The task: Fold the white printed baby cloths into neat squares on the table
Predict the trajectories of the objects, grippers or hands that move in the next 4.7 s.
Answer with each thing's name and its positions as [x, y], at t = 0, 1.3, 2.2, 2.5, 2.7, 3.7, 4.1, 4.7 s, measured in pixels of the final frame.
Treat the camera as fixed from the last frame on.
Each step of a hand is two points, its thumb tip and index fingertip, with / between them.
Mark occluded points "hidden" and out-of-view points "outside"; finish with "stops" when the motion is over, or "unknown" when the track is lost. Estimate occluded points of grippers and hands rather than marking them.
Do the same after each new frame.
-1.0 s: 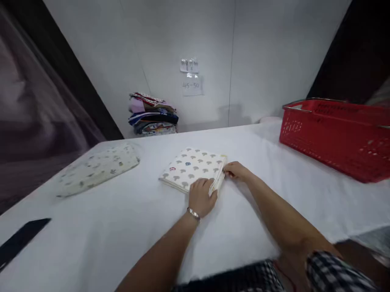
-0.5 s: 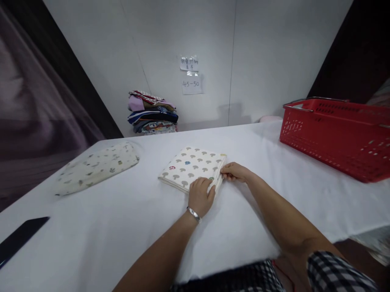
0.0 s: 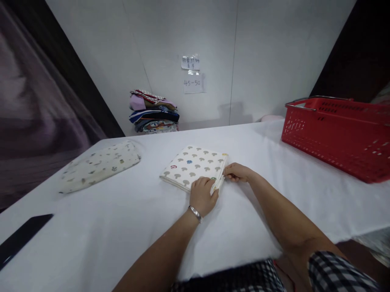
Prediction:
left hand: [216, 190]/[216, 182] [160, 177]/[158, 170] [165, 177]/[165, 173] [161, 179]/[164, 174] [161, 180]/[164, 175] [189, 179]/[189, 172] stops
right hand: [223, 174]/[227, 175] [202, 203]/[192, 187] [209, 192]/[195, 186] [211, 189]/[196, 185] [210, 192]/[195, 188] [210, 192]/[197, 189] [195, 167]/[195, 157] [182, 160]/[183, 153]

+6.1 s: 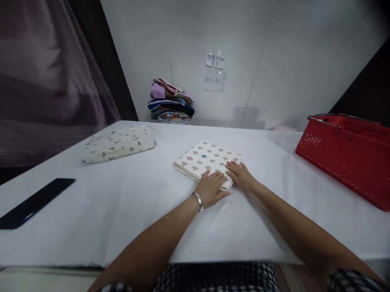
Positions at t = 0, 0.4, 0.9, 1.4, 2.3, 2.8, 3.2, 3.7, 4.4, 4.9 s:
white mushroom-print cloth: [209, 161] [210, 162] [210, 164] [226, 170] [224, 170] [223, 170] [225, 170] [229, 170] [234, 174] [237, 175]
left hand: [227, 191]/[228, 178] [228, 195]/[231, 182] [224, 196]/[232, 185] [219, 199]/[232, 189] [232, 213]/[236, 192] [232, 212]/[236, 190] [231, 213]/[237, 191] [218, 180]/[219, 173] [210, 174]/[201, 166] [216, 176]/[200, 172]
right hand: [228, 172]/[224, 165] [246, 165]/[243, 163] [232, 156]/[235, 153] [250, 171]/[250, 173] [199, 159]/[199, 152] [207, 156]/[207, 148] [222, 156]/[223, 150] [244, 163]/[246, 169] [254, 172]/[252, 181] [258, 175]/[256, 182]

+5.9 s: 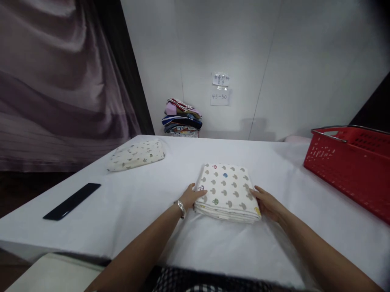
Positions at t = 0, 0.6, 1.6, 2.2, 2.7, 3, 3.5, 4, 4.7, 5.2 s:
left hand: [208, 190]/[194, 184] [203, 196]/[197, 182] [209, 207]/[212, 207] [210, 206]/[213, 206] [212, 210]/[213, 204] [212, 211]/[212, 203] [210, 208]/[210, 207] [212, 212]/[214, 205] [212, 211]/[212, 210] [212, 211]/[212, 210]
right hand: [249, 190]/[255, 187] [246, 201]/[244, 192] [235, 213]/[231, 212] [236, 213]/[232, 212] [235, 214]/[232, 213] [236, 212]/[233, 212] [232, 218]/[232, 214] [236, 214]/[233, 211] [232, 222]/[230, 214] [234, 217]/[232, 215]

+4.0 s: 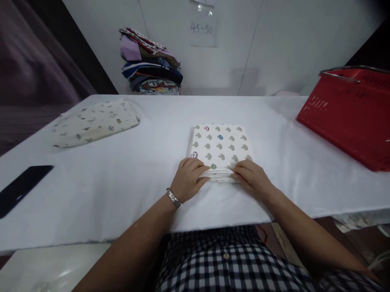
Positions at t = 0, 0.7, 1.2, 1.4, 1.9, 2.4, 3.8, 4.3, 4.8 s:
white mushroom-print cloth: [220, 150] [221, 151] [221, 151] [221, 152] [220, 151] [216, 155] [220, 165] stops
left hand: [209, 177]/[210, 169] [208, 176]/[208, 174] [209, 176]/[209, 175] [208, 177]/[209, 176] [207, 179]/[208, 174] [205, 178]/[204, 182] [193, 154]/[193, 155] stops
right hand: [235, 175]/[231, 172] [231, 182]/[228, 175] [234, 178]/[230, 176] [231, 185]/[229, 177] [234, 180]/[230, 174] [226, 167]/[220, 161] [199, 131]/[200, 133] [195, 132]/[197, 129] [194, 131]/[195, 130]

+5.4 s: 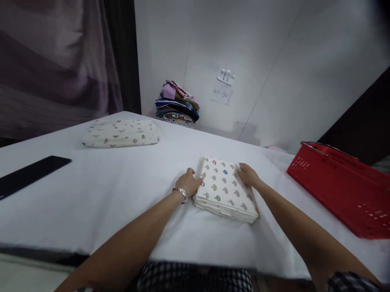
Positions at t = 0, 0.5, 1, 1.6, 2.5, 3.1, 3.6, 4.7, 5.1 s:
white mushroom-print cloth: [225, 189] [225, 189] [205, 177] [206, 174] [207, 178] stops
left hand: [202, 179]/[194, 174] [204, 182]/[197, 171] [188, 158]/[187, 153] [204, 202]/[203, 199] [196, 202]/[198, 199] [186, 183]/[181, 190] [190, 181]/[181, 190] [184, 176]/[179, 184] [182, 173]/[177, 183]
right hand: [237, 171]/[237, 165] [240, 173]/[246, 168] [239, 182]/[237, 173] [235, 182]/[231, 172] [229, 183]/[224, 171] [195, 200]/[190, 191] [195, 201]/[188, 194] [198, 198]/[191, 191] [198, 198]/[192, 191]

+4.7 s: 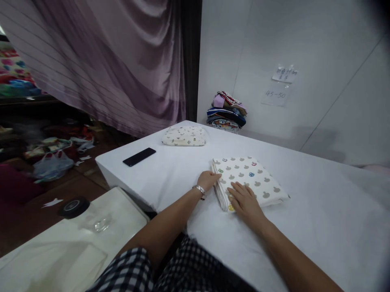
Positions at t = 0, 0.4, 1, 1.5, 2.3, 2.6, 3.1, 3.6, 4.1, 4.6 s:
left hand: [221, 174]/[216, 181] [220, 172]/[215, 179] [219, 171]/[213, 169] [220, 171]/[213, 170] [221, 173]/[212, 166] [220, 173]/[211, 166] [220, 173]/[210, 166] [219, 170]/[211, 165] [217, 162]/[212, 163] [222, 163]/[223, 155]
right hand: [231, 198]/[226, 190] [231, 198]/[226, 190] [231, 198]/[226, 190] [222, 204]/[224, 195] [227, 197]/[227, 199] [225, 197]/[225, 201] [221, 204]/[222, 201] [224, 203]/[219, 204] stops

